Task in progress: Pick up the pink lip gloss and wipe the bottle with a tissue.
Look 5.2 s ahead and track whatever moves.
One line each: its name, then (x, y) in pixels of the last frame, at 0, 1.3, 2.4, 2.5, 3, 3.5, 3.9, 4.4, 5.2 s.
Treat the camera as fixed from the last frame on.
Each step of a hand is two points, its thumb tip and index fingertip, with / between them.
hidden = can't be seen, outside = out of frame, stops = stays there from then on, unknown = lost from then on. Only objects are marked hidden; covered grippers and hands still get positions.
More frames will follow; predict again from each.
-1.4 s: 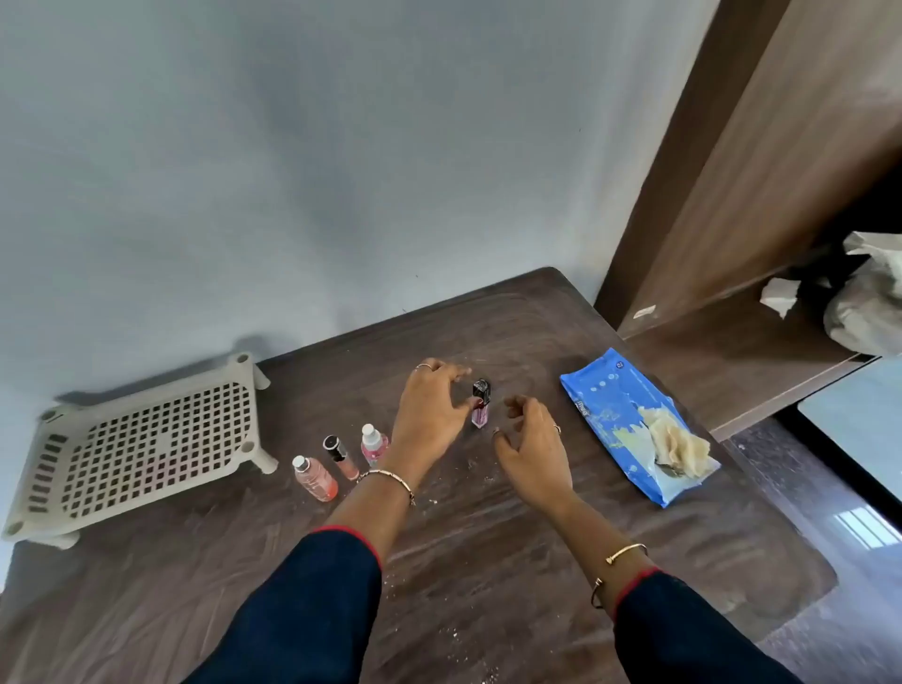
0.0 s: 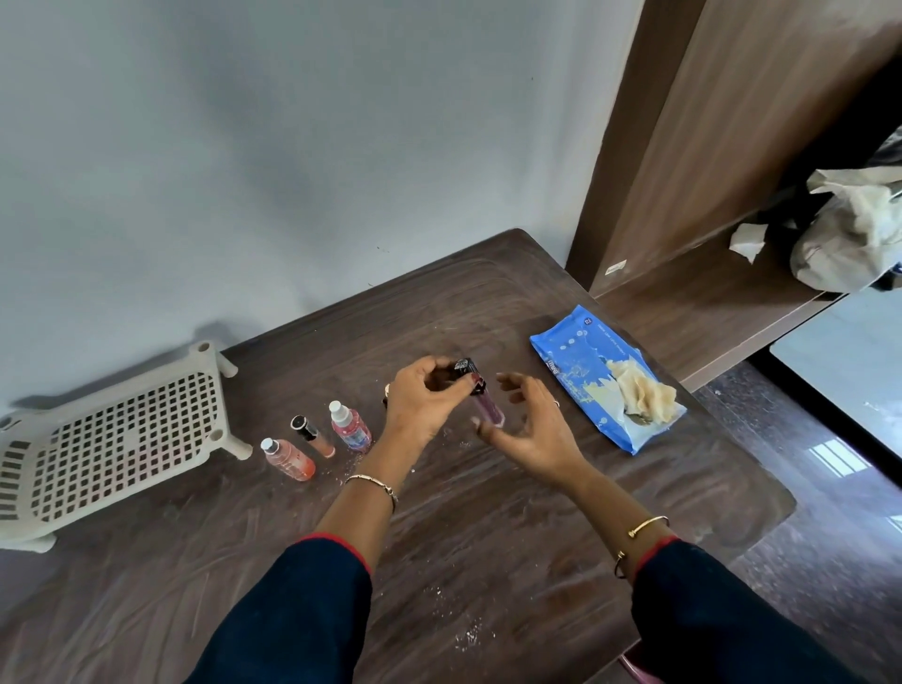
pink lip gloss with black cap: (481, 395) (523, 423) (505, 432) (505, 432) (506, 433) (514, 438) (481, 431) (469, 431) (484, 458)
small cream tissue piece: hidden hidden (688, 395) (696, 400) (669, 391) (501, 427) (501, 482) (499, 492) (460, 400)
left hand: (474, 379)/(465, 368) (497, 397)/(499, 397) (482, 405)/(484, 405) (481, 405)/(483, 405) (483, 404)/(485, 405) (493, 397)/(499, 404) (465, 406)/(470, 409) (447, 399)/(453, 403) (465, 423)/(478, 408)
right hand: (474, 421)/(496, 376) (658, 391)/(662, 383) (692, 402)/(687, 395) (696, 398)/(690, 393) (664, 393)/(659, 382) (522, 422)/(502, 412) (519, 473)/(503, 466) (510, 487)/(499, 483) (483, 398)/(459, 383)

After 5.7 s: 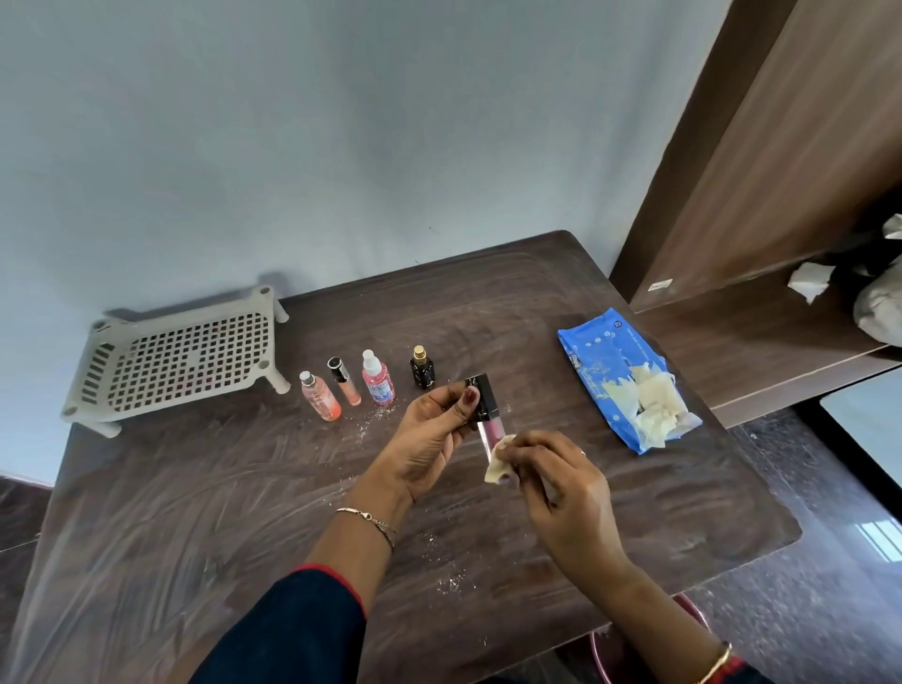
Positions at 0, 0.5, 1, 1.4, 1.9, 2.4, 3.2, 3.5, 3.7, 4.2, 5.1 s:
pink lip gloss with black cap: (489, 422) (499, 422) (497, 423) (490, 465) (477, 463) (480, 487) (477, 515) (480, 501) (480, 498) (474, 504) (466, 498)
small cream tissue piece: (499, 464) (502, 427) (497, 449) (480, 457) (470, 457) (485, 462) (474, 496) (488, 469) (496, 468) (475, 477) (481, 487)
left hand: (485, 400)/(493, 395) (492, 388)/(493, 391) (494, 396)/(489, 400) (487, 420)/(480, 428) (472, 427)/(469, 425) (479, 488)/(472, 453) (488, 506)/(471, 491) (494, 505)/(443, 445) (494, 504)/(422, 436) (487, 500)/(417, 451) (479, 499)/(385, 445)
right hand: (517, 467)/(505, 454) (525, 434)/(508, 417) (510, 447)/(502, 436) (493, 454)/(485, 440) (488, 454)/(476, 439) (500, 457)/(484, 454) (492, 508)/(483, 486) (513, 482)/(498, 461) (514, 470)/(494, 464) (489, 477)/(486, 473) (480, 495)/(480, 478)

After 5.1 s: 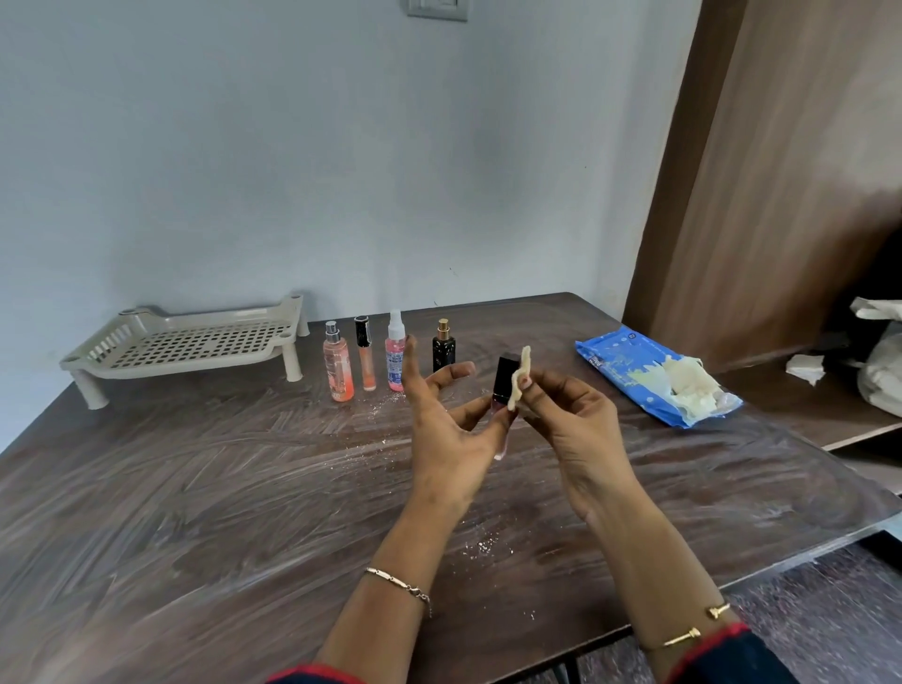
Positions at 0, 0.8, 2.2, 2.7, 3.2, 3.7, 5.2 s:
pink lip gloss with black cap: (502, 403) (511, 429) (467, 391) (491, 395) (476, 398) (474, 414) (492, 395)
small cream tissue piece: (520, 378) (510, 397) (517, 433) (537, 424) (543, 407) (481, 433) (518, 433)
left hand: (516, 413)/(419, 328) (494, 394)/(493, 371) (424, 370)/(427, 362) (459, 378)/(449, 362) (440, 371)/(441, 364) (451, 385)/(459, 380) (489, 397)/(502, 379)
right hand: (520, 381)/(519, 372) (503, 403)/(499, 386) (518, 431)/(517, 423) (529, 416)/(531, 411) (537, 402)/(549, 392) (502, 437)/(483, 421) (513, 447)/(522, 429)

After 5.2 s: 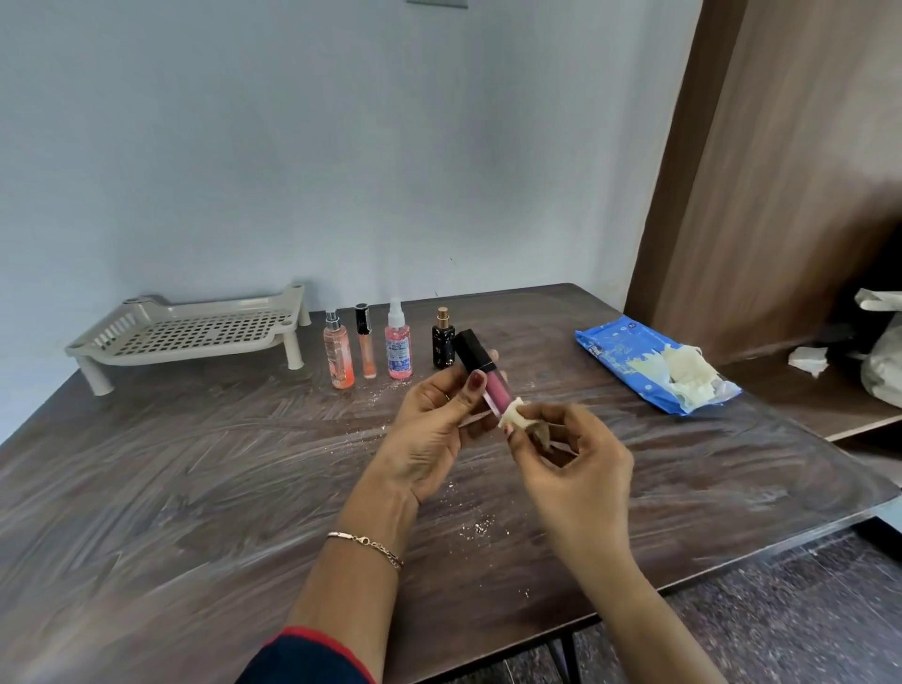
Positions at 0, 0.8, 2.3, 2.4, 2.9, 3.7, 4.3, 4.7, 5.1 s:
pink lip gloss with black cap: (489, 379) (496, 394) (474, 386) (478, 390) (494, 403) (462, 388) (467, 398) (467, 401) (417, 385)
small cream tissue piece: (514, 416) (492, 351) (493, 408) (486, 397) (477, 346) (504, 407) (463, 378) (474, 410) (446, 454)
left hand: (486, 380)/(500, 364) (493, 392)/(513, 376) (467, 386)/(484, 357) (472, 387)/(485, 362) (488, 397)/(500, 368) (455, 387)/(465, 367) (463, 394)/(468, 373) (461, 393)/(475, 386) (411, 379)/(417, 364)
right hand: (509, 429)/(518, 412) (502, 372)/(495, 350) (506, 432)/(490, 402) (497, 421)/(485, 393) (494, 349)/(478, 333) (524, 408)/(504, 389) (483, 390)/(466, 378) (494, 420)/(473, 408) (469, 449)/(434, 451)

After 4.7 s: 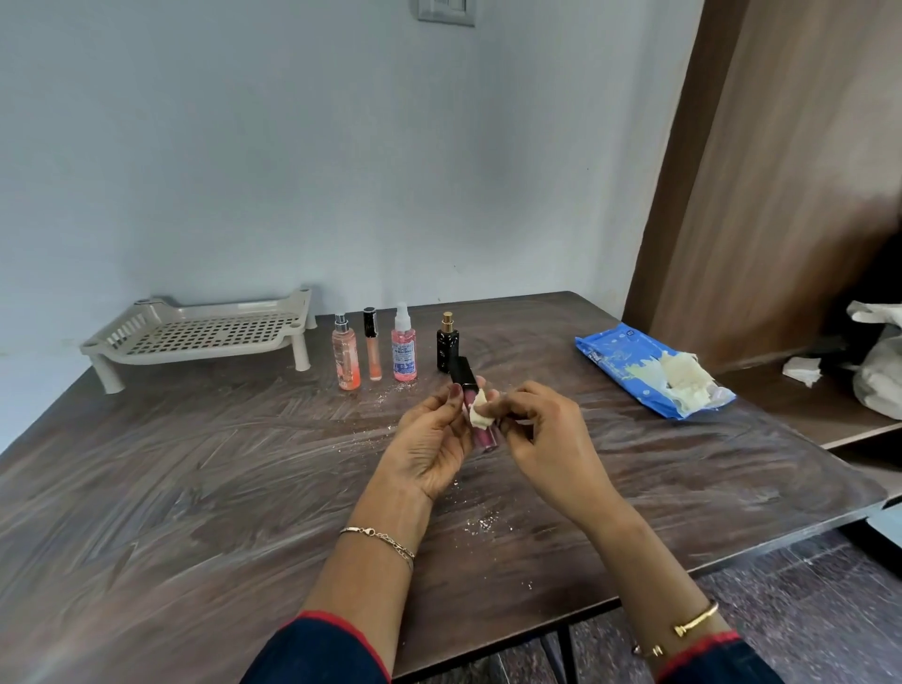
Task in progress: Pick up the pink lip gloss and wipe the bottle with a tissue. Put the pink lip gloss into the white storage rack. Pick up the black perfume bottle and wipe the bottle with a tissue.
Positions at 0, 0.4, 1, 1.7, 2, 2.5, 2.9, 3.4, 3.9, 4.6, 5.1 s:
pink lip gloss with black cap: (472, 402) (425, 386) (250, 284) (269, 307) stops
small cream tissue piece: (479, 410) (452, 451) (316, 362) (276, 363) (276, 363) (281, 363) (310, 363) (433, 370) (486, 370) (494, 360) (491, 409)
black perfume bottle with gold top: (447, 346) (447, 346) (447, 346) (447, 346) (447, 346) (447, 346) (447, 346) (447, 346) (447, 346) (466, 363) (455, 449)
left hand: (467, 394)/(480, 387) (418, 380)/(425, 365) (247, 268)/(237, 258) (264, 294)/(259, 284) (268, 296)/(262, 287) (274, 305)/(259, 288) (278, 308)/(248, 281) (370, 285)/(366, 275) (440, 313)/(449, 300) (459, 325)/(461, 322) (439, 404)/(445, 393)
right hand: (498, 420)/(479, 408) (474, 448)/(441, 447) (331, 355)/(309, 350) (292, 357)/(268, 352) (293, 356)/(270, 351) (298, 358)/(275, 351) (330, 355)/(304, 347) (444, 368)/(430, 359) (498, 371)/(484, 360) (502, 361)/(496, 350) (500, 420)/(491, 397)

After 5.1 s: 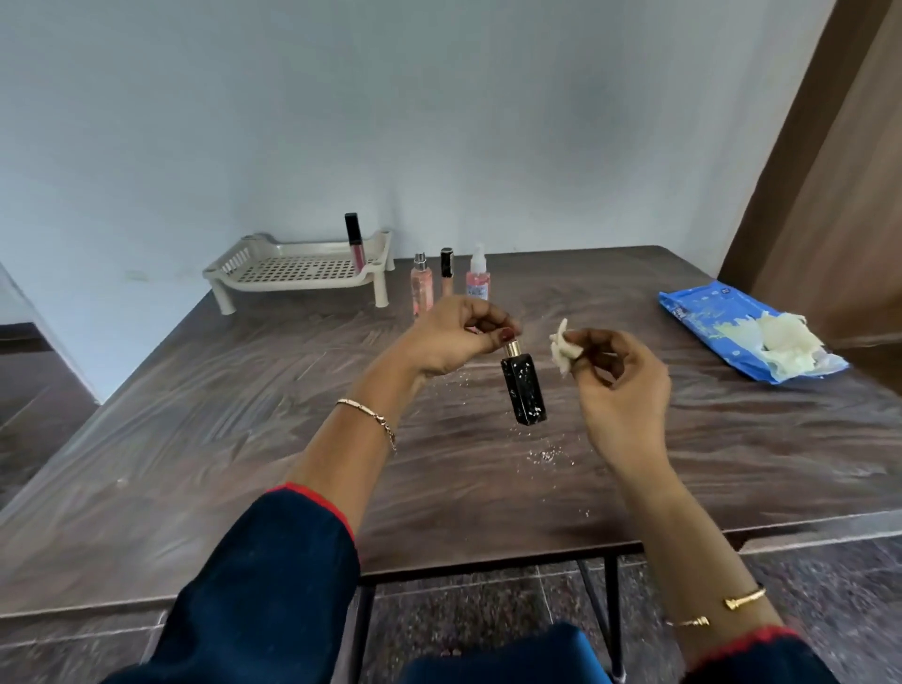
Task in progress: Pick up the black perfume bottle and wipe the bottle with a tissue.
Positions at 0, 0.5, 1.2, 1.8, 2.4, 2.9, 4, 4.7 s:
small cream tissue piece: (564, 348) (491, 369) (510, 380) (500, 402) (510, 437) (501, 409) (486, 376) (517, 381)
black perfume bottle with gold top: (523, 386) (495, 406) (497, 403) (493, 404) (497, 404) (494, 403) (488, 406) (486, 396)
left hand: (511, 340)/(518, 331) (487, 353)/(491, 347) (486, 355)/(492, 346) (487, 355)/(494, 347) (487, 356)/(496, 346) (487, 355)/(496, 346) (484, 356)/(490, 346) (482, 346)/(479, 344)
right hand: (572, 361)/(565, 336) (510, 386)/(497, 367) (532, 396)/(509, 375) (518, 418)/(503, 412) (537, 459)/(510, 446) (530, 440)/(506, 424) (492, 391)/(488, 385) (533, 389)/(522, 380)

